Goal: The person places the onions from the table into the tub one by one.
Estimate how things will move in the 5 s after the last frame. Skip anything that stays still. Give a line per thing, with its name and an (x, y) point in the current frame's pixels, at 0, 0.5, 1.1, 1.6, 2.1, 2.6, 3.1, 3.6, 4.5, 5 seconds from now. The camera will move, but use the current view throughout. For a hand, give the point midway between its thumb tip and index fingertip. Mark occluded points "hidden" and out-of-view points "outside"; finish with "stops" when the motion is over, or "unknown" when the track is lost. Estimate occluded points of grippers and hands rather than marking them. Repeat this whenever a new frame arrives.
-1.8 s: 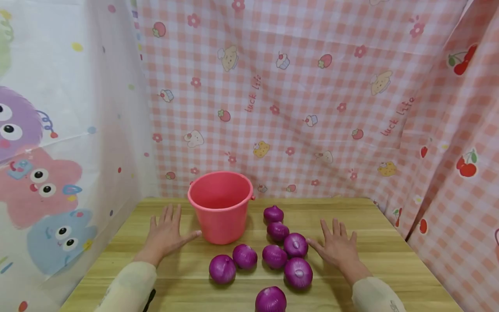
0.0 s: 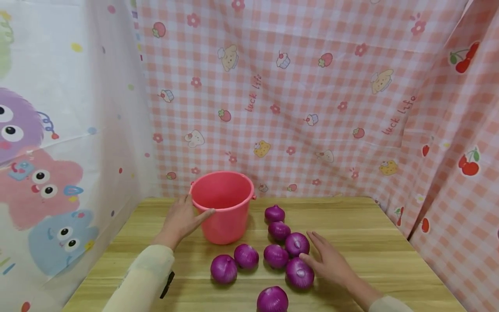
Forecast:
large purple onion: (299, 273) (299, 273) (298, 272) (297, 271) (289, 241) (278, 213) (263, 186) (240, 179) hidden hidden
right hand: (300, 238) (294, 260) (295, 265) (293, 264) (285, 235) (276, 207) (260, 183) (238, 176) (258, 176) (276, 185)

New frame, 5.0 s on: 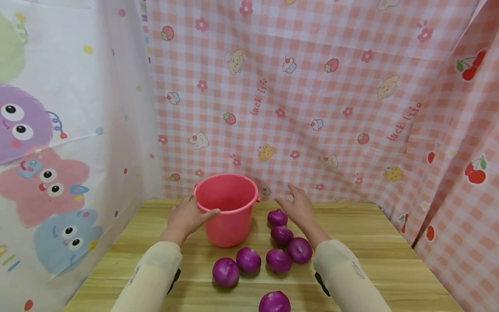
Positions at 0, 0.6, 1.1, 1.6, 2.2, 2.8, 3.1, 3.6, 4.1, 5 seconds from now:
purple onion with pale top: (300, 250) (300, 250) (300, 250) (300, 250) (300, 251) (302, 250) (303, 247) (304, 244) (304, 237) (287, 210)
right hand: (280, 188) (294, 205) (301, 225) (299, 238) (297, 244) (298, 244) (300, 241) (302, 238) (302, 232) (285, 205)

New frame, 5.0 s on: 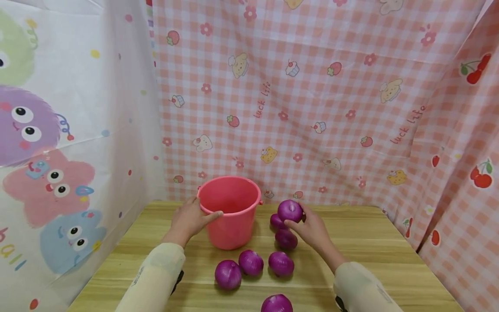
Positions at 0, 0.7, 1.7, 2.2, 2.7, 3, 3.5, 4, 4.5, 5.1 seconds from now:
purple onion with pale top: (290, 212) (261, 189) hidden hidden hidden hidden hidden hidden hidden hidden
right hand: (288, 207) (260, 186) (249, 187) (263, 193) (277, 202) (284, 211) (286, 231) (284, 247) (281, 254) (281, 255)

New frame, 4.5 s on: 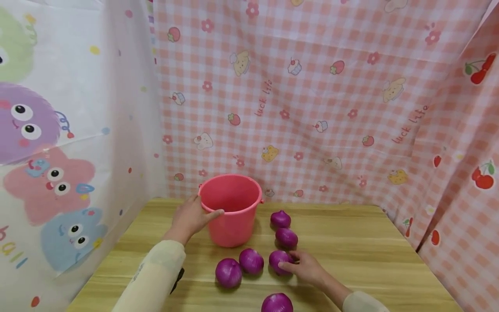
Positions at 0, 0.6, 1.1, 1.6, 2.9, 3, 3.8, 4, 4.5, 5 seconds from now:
oval purple onion: (281, 263) (281, 263) (283, 255) (281, 233) (262, 185) (258, 185) (226, 209) stops
right hand: (281, 252) (281, 253) (283, 247) (280, 226) (260, 183) (255, 182) (245, 182) (257, 181) (274, 186) (282, 202)

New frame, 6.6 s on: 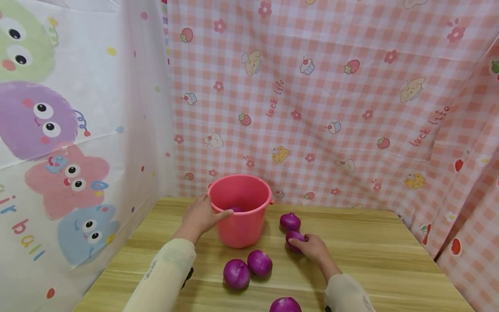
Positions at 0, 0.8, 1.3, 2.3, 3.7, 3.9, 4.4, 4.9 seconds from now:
small purple onion: (296, 242) (298, 240) (301, 233) (299, 214) (264, 187) (258, 187) (246, 208) hidden
right hand: (295, 234) (295, 233) (294, 227) (294, 209) (260, 183) (253, 183) (252, 185) (266, 189)

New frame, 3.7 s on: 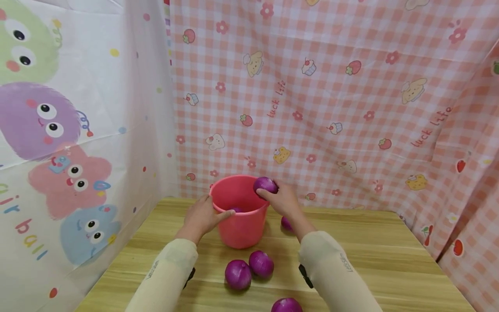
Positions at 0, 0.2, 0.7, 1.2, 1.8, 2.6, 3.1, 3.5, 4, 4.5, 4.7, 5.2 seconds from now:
small purple onion: (266, 187) (260, 187) (248, 209) hidden hidden hidden hidden hidden hidden hidden hidden hidden
right hand: (262, 184) (255, 183) (254, 185) (268, 189) (277, 206) (275, 263) (284, 288) (286, 294) (288, 297) stops

